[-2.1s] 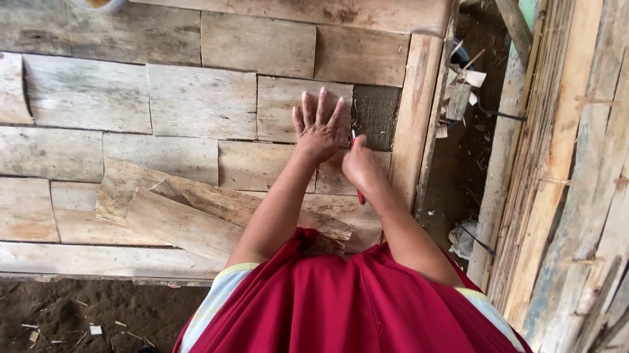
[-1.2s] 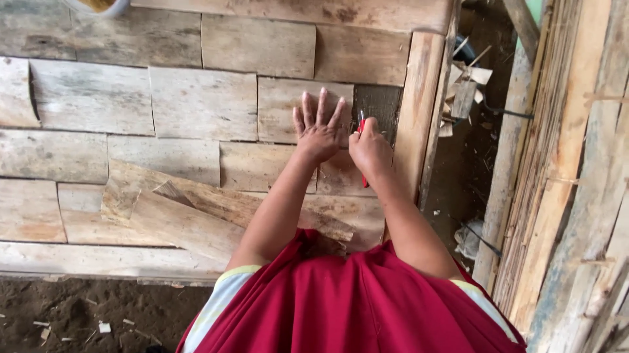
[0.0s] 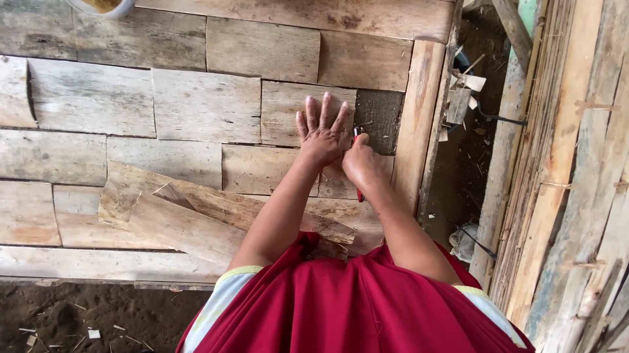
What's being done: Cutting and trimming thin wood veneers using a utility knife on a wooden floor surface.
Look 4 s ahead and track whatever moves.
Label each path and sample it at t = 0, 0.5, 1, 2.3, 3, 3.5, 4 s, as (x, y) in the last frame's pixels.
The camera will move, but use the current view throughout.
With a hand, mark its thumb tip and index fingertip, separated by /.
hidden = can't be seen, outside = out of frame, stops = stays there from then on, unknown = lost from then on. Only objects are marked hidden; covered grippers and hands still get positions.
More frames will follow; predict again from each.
red utility knife: (358, 164) (368, 170) (370, 151) (370, 139) (378, 151) (401, 174) (339, 214)
left hand: (346, 133)/(346, 105) (346, 135)/(346, 106) (344, 141)/(345, 107) (336, 143)/(342, 109) (338, 141)/(342, 107) (335, 149)/(343, 120) (301, 212)/(299, 207)
right hand: (352, 153)/(360, 146) (362, 164)/(371, 157) (361, 153)/(368, 142) (371, 132)/(370, 126) (369, 138)/(369, 134) (397, 173)/(397, 170) (332, 226)/(337, 215)

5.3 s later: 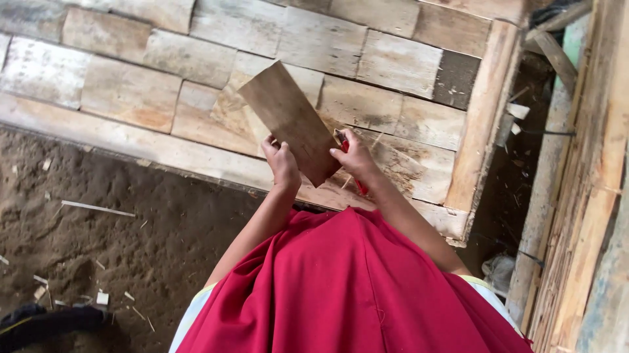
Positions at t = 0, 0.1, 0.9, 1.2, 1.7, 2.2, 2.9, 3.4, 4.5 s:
red utility knife: (351, 161) (366, 160) (438, 163) (435, 158) (436, 155) (438, 153) (447, 154) (458, 153) (438, 156)
long rectangular veneer piece: (292, 123) (310, 113) (428, 107) (423, 102) (421, 98) (423, 96) (429, 96) (424, 100) (388, 100)
left hand: (286, 142)/(275, 132) (299, 132)/(290, 119) (391, 143)/(395, 123) (410, 145)/(412, 120) (409, 156)/(431, 123) (414, 156)/(433, 122) (419, 156)/(438, 122) (414, 111)/(401, 91) (372, 129)/(366, 117)
right hand: (329, 154)/(336, 139) (347, 151)/(352, 135) (432, 145)/(441, 138) (429, 141)/(435, 136) (430, 141)/(432, 136) (431, 140)/(432, 137) (439, 140)/(441, 133) (448, 143)/(447, 136) (431, 135)/(439, 137)

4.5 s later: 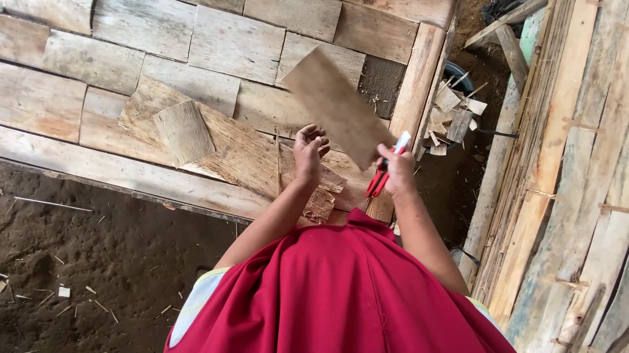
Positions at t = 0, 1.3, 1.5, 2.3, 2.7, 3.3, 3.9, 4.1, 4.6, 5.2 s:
red utility knife: (387, 167) (250, 159) (239, 150) (300, 147) (388, 169) (417, 143) (415, 132) (415, 127) (421, 113) (422, 113)
long rectangular veneer piece: (337, 108) (199, 157) (202, 162) (246, 166) (286, 166) (255, 178) stops
small squarish veneer piece: (184, 132) (210, 136) (207, 140) (262, 153) (350, 139) (397, 103) (388, 99) (388, 93) stops
left hand: (320, 139)/(314, 126) (167, 159)/(181, 163) (184, 165)/(197, 163) (236, 144)/(242, 157) (275, 136)/(274, 145) (315, 134)/(316, 127) (392, 123)/(395, 101) (396, 119)/(399, 94) stops
right hand: (380, 145)/(389, 147) (233, 156)/(234, 147) (230, 158)/(233, 147) (275, 134)/(290, 118) (380, 147)/(384, 143) (417, 121)/(421, 119) (408, 115)/(411, 113) (410, 109)/(412, 108) stops

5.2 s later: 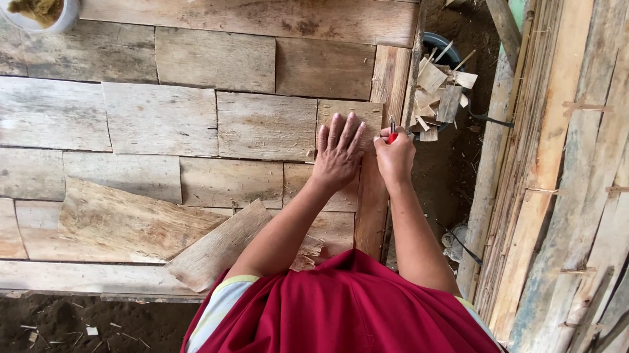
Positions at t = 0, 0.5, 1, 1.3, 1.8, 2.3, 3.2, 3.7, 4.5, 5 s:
red utility knife: (393, 142) (391, 139) (388, 159) (373, 151) (374, 146) (373, 165) (365, 190) (367, 190) (375, 144) (376, 163)
right hand: (376, 140)/(382, 137) (376, 140)/(382, 136) (389, 134)/(389, 131) (375, 122)/(377, 125) (368, 118)/(372, 117) (362, 125)/(372, 125) (364, 159)/(370, 152) (363, 170)/(369, 157) (366, 117)/(374, 116) (360, 128)/(372, 134)

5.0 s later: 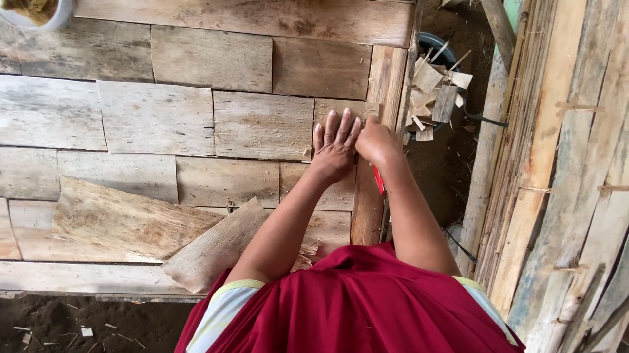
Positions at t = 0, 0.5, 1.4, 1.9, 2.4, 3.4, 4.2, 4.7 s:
red utility knife: (374, 162) (368, 185) (372, 146) (373, 162) (367, 184) (368, 179) (367, 184) (364, 189)
right hand: (358, 127)/(370, 133) (363, 157)/(370, 152) (367, 118)/(374, 116) (360, 124)/(372, 133) (361, 155)/(368, 146) (363, 147)/(369, 148) (362, 150)/(368, 149) (363, 170)/(369, 152)

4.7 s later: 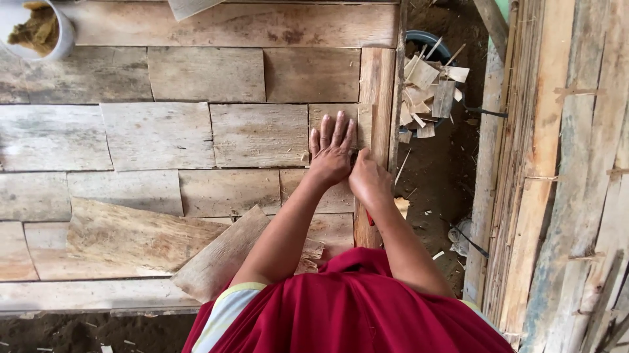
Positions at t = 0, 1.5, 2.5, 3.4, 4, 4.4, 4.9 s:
red utility knife: (364, 189) (374, 149) (361, 189) (363, 190) (364, 170) (386, 167) (403, 181)
narrow veneer offcut strip: hidden (367, 123) (365, 125) (365, 125) (386, 158) (375, 161) (384, 159)
right hand: (361, 170)/(367, 153) (368, 140)/(372, 136) (356, 165)/(360, 161) (358, 166)/(360, 156) (361, 167)/(367, 169) (389, 174)/(388, 163) (386, 162)/(390, 159)

